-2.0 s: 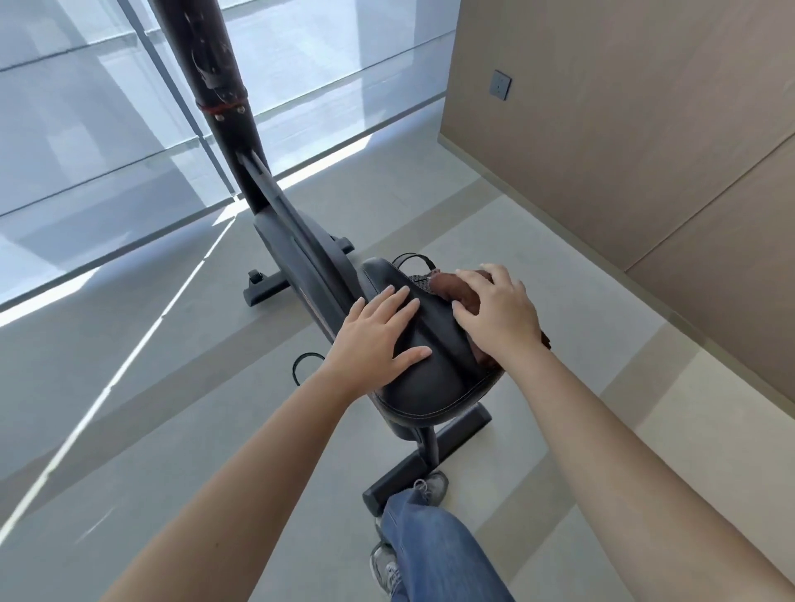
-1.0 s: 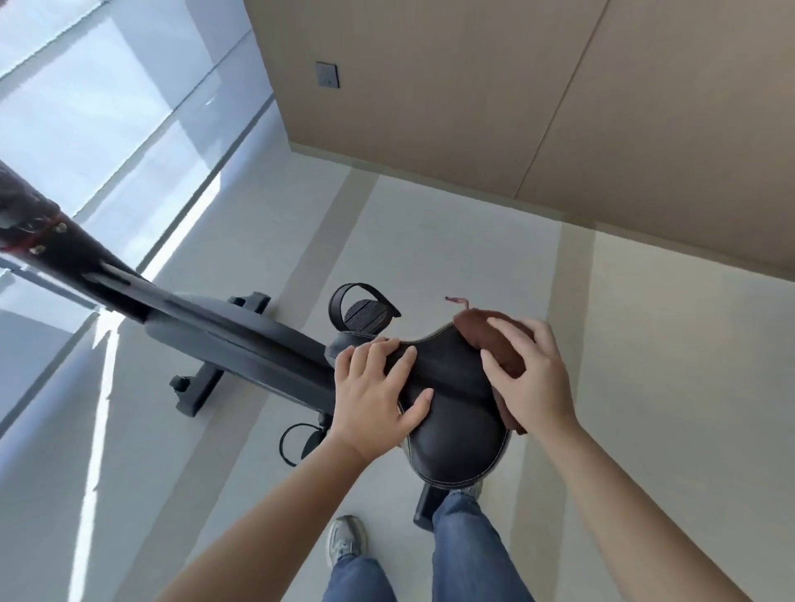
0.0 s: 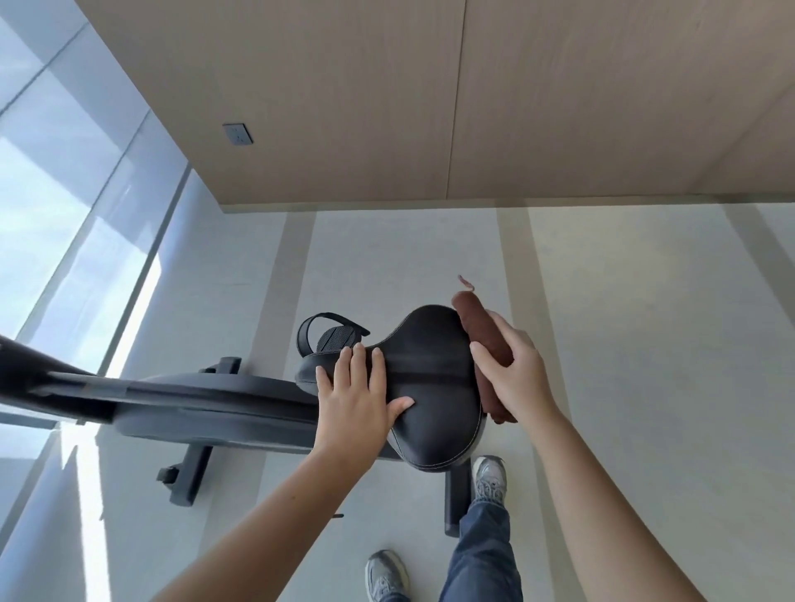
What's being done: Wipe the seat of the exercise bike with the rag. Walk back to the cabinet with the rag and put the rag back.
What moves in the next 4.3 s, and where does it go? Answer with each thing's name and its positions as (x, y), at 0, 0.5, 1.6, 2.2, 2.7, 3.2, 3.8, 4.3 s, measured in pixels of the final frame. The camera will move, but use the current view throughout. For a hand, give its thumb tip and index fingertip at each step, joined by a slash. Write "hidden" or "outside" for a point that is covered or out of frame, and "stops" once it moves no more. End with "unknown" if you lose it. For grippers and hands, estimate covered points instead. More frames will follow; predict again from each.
brown rag: (486, 348) (490, 357) (452, 364) (420, 355) (408, 353) (415, 353) (454, 409) (732, 455)
left hand: (401, 410)/(364, 370) (404, 398)/(364, 367) (403, 397)/(371, 345) (382, 401)/(367, 350) (382, 401)/(365, 351) (381, 403)/(365, 351) (381, 426)/(382, 392) (606, 427)/(624, 390)
right hand: (472, 343)/(477, 309) (479, 346)/(477, 318) (436, 369)/(440, 332) (404, 372)/(425, 316) (402, 376)/(403, 310) (404, 380)/(404, 327) (454, 435)/(456, 376) (712, 466)/(760, 408)

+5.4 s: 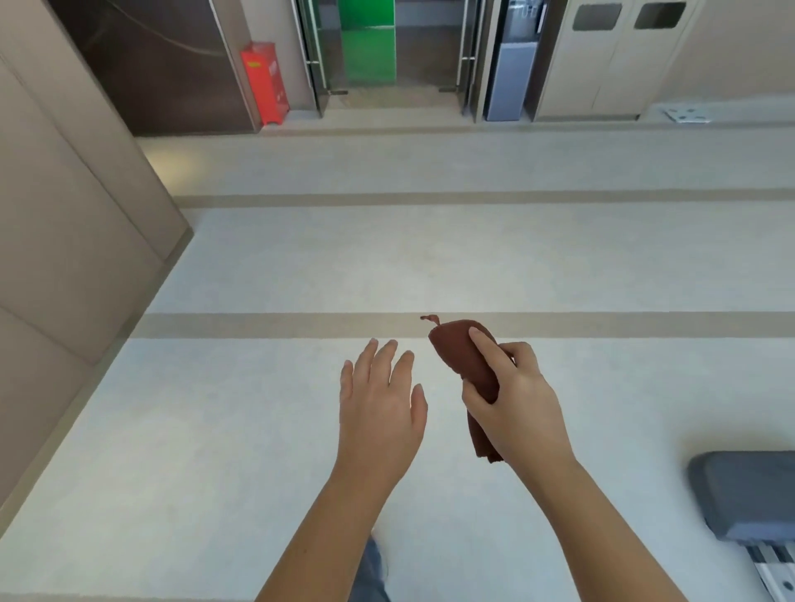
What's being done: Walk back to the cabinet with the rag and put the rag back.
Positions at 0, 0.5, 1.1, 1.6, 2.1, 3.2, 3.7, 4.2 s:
brown rag: (473, 371) (412, 201) (478, 116) (492, 75) (474, 35) (527, 2) outside outside
left hand: (410, 395)/(403, 365) (368, 212)/(365, 195) (456, 116)/(457, 107) (473, 80)/(473, 74) (456, 41)/(456, 36) (513, 10)/(512, 6) outside outside
right hand: (468, 378)/(473, 325) (407, 205)/(416, 172) (475, 118)/(486, 96) (486, 74)/(498, 60) (470, 35)/(478, 23) (524, 2)/outside outside outside

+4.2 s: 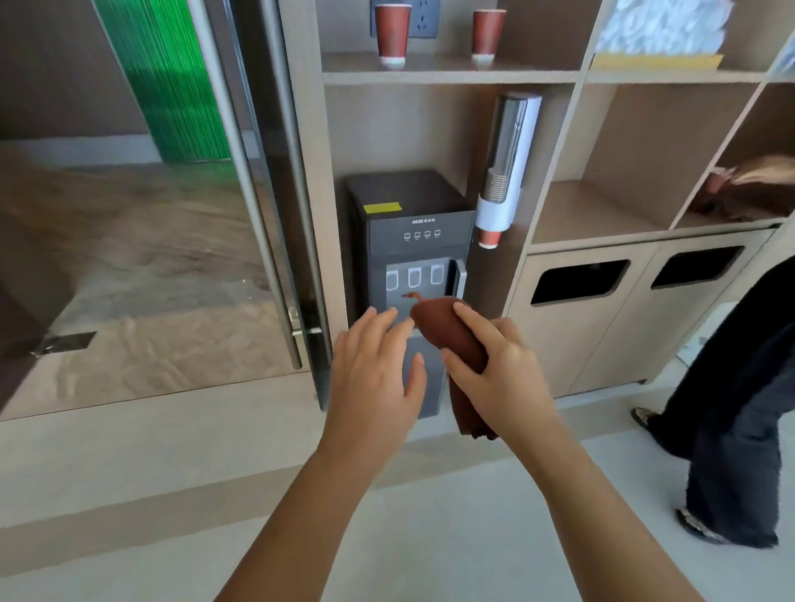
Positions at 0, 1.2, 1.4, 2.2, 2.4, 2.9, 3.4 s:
brown rag: (460, 349) (444, 19) (443, 31) (438, 45) (447, 45) (507, 45) (525, 44)
left hand: (417, 353)/(407, 319) (408, 46)/(406, 26) (416, 40)/(411, 18) (420, 59)/(411, 35) (439, 61)/(432, 39) (479, 55)/(471, 50) (485, 56)/(472, 49)
right hand: (442, 347)/(458, 295) (436, 16)/outside (434, 26)/outside (431, 52)/(430, 33) (447, 51)/(441, 36) (510, 51)/(508, 40) (528, 48)/(528, 39)

